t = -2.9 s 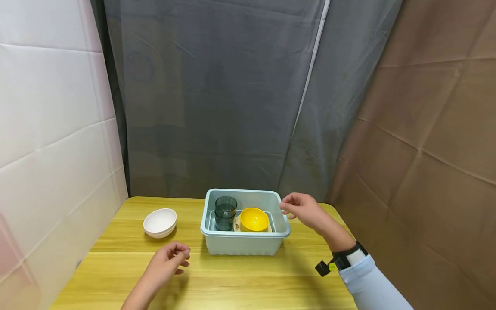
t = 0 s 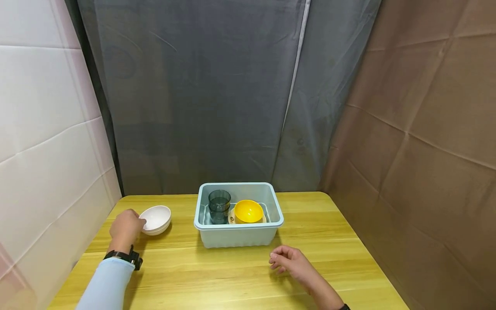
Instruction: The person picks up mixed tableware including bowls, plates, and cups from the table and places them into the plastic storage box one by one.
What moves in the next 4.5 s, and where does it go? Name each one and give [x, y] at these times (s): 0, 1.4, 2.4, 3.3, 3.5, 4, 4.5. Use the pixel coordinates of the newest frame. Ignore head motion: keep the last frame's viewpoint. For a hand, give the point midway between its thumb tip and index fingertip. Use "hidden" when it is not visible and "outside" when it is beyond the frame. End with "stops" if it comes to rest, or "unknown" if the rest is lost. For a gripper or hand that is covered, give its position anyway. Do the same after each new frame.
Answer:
white bowl: [154, 218] [152, 214] [159, 230] [199, 259] [211, 262] [232, 264] [239, 265]
left hand: [145, 222] [141, 214] [151, 224] [192, 250] [203, 254] [224, 256] [231, 257]
right hand: [276, 256] [277, 258] [282, 249] [270, 252] [264, 253] [256, 255] [258, 257]

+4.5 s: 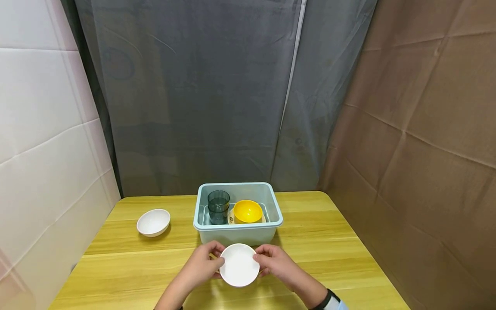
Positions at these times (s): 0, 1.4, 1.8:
white bowl: [239, 265] [259, 230] hidden
left hand: [231, 257] [214, 262] unknown
right hand: [257, 256] [272, 222] unknown

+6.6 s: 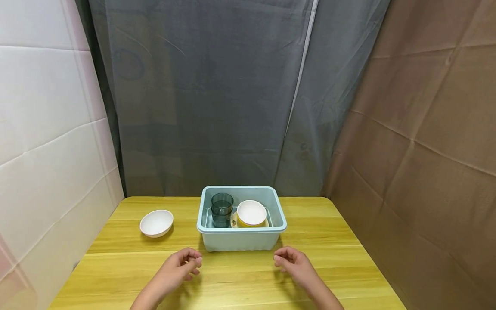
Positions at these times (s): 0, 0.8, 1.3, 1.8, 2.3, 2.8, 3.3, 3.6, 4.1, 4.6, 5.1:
white bowl: [157, 223] [157, 223] [157, 223] [157, 223] [156, 224] [157, 230] [168, 251] [184, 260] [205, 261] [227, 262] [236, 261]
left hand: [207, 260] [206, 258] [162, 226] [145, 223] [145, 226] [148, 229] [160, 248] [177, 255] [198, 255] [220, 255] [228, 255]

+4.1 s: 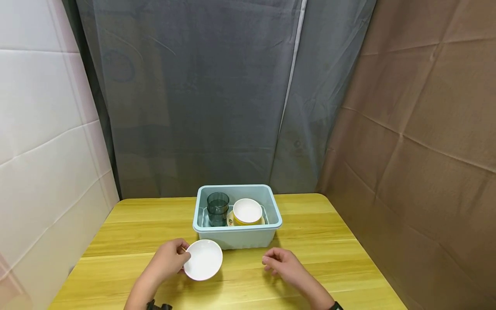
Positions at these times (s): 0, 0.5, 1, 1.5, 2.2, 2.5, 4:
white bowl: [202, 260] [224, 260] [233, 259] [237, 260] [247, 262] [251, 261] hidden
left hand: [195, 254] [217, 254] [225, 254] [229, 255] [216, 257] [209, 258] unknown
right hand: [269, 260] [256, 257] [254, 255] [256, 256] [264, 256] [267, 253] unknown

